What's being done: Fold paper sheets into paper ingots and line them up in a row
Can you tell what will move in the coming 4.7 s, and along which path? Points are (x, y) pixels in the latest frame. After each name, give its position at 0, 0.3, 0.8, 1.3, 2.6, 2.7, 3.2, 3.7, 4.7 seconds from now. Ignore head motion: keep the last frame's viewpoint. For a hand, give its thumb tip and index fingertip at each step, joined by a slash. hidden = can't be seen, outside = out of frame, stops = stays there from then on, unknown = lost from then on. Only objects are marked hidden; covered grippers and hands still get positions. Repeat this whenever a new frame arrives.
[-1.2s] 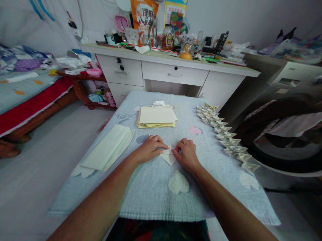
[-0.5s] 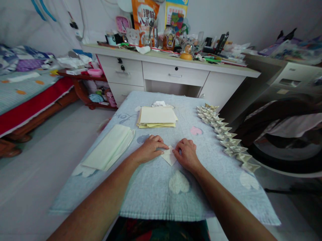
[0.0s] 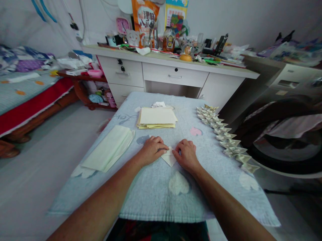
left hand: (165, 152)/(169, 150) (166, 154)/(171, 149) (166, 154)/(172, 149) (166, 154)/(172, 149) (166, 154)/(172, 149) (166, 154)/(172, 149) (161, 155)/(168, 142) (170, 156)/(166, 148) (164, 154)/(162, 149)
right hand: (174, 151)/(176, 154) (173, 150)/(176, 153) (176, 151)/(178, 154) (178, 151)/(180, 151) (175, 151)/(180, 137) (172, 151)/(179, 136) stops

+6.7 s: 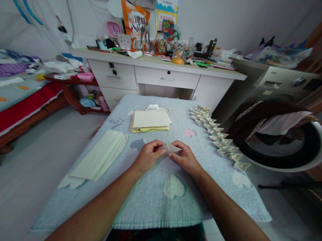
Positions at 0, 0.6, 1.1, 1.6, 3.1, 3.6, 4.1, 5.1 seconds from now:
small folded cream paper: (171, 149) (168, 153) (165, 155) (165, 153) (164, 153) (166, 153) (168, 153) (161, 154)
left hand: (167, 150)/(165, 150) (160, 154)/(163, 155) (160, 160)/(161, 161) (160, 156)/(159, 159) (159, 154)/(160, 153) (161, 154)/(166, 151) (162, 155)/(166, 152) (155, 155)/(160, 143)
right hand: (169, 154)/(171, 151) (175, 157)/(170, 152) (172, 161)/(168, 160) (171, 155)/(171, 156) (170, 152)/(173, 155) (171, 151)/(173, 155) (177, 150)/(175, 148) (165, 153)/(170, 136)

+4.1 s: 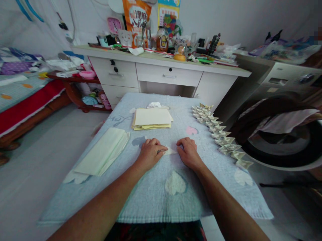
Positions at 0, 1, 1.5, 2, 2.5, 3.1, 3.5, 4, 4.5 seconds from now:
small folded cream paper: (170, 151) (163, 151) (165, 149) (169, 151) (170, 152) (169, 148) (169, 148) (170, 146) (170, 145)
left hand: (164, 152)/(168, 149) (157, 152)/(161, 140) (164, 152)/(168, 142) (164, 153)/(168, 150) (167, 156)/(169, 151) (166, 153)/(168, 147) (166, 153)/(168, 145) (170, 153)/(169, 145) (168, 151)/(168, 144)
right hand: (179, 148)/(177, 146) (167, 151)/(171, 133) (168, 150)/(172, 133) (177, 150)/(181, 133) (173, 155)/(172, 148) (172, 150)/(170, 146) (172, 151)/(171, 146) (170, 151)/(175, 143) (172, 150)/(174, 145)

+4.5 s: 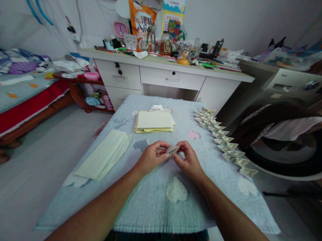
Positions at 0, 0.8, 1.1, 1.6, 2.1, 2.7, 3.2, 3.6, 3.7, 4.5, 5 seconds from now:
small folded cream paper: (172, 150) (167, 153) (168, 152) (170, 155) (170, 156) (172, 158) (172, 158) (172, 156) (170, 153) (169, 156) (168, 159)
left hand: (170, 156)/(169, 149) (165, 151)/(167, 150) (168, 153)/(164, 144) (172, 155)/(171, 150) (172, 157)/(171, 159) (173, 160)/(171, 161) (173, 160)/(167, 164) (174, 158)/(168, 163) (173, 156)/(168, 161) (167, 154)/(165, 150) (166, 160)/(167, 157)
right hand: (174, 155)/(176, 150) (176, 159)/(167, 153) (176, 154)/(174, 151) (173, 153)/(176, 155) (173, 153)/(174, 156) (174, 152)/(175, 157) (172, 154)/(173, 158) (173, 155)/(173, 157) (173, 155)/(174, 158) (172, 154)/(172, 155) (172, 157)/(171, 158)

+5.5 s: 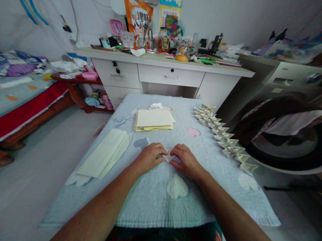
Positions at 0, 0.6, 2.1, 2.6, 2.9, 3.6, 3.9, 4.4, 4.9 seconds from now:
left hand: (164, 159)/(168, 156) (164, 156)/(166, 158) (163, 153)/(163, 157) (167, 158)/(167, 157) (167, 157)/(167, 159) (166, 155)/(163, 157) (164, 154)/(163, 157) (164, 154)/(162, 156) (164, 155)/(161, 155)
right hand: (171, 162)/(170, 157) (171, 157)/(169, 160) (173, 153)/(174, 156) (173, 157)/(174, 156) (171, 159)/(171, 157) (170, 155)/(170, 157) (173, 154)/(173, 156) stops

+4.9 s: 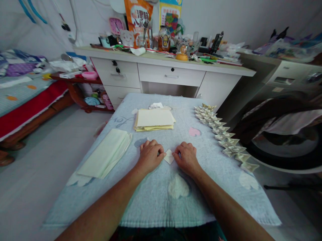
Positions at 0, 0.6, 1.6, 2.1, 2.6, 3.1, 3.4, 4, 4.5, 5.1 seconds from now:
left hand: (165, 154)/(162, 155) (164, 150)/(163, 155) (167, 153)/(172, 152) (167, 154)/(170, 149) (167, 154)/(169, 149) (168, 154)/(171, 148) (173, 156)/(169, 158) (172, 153)/(170, 152) stops

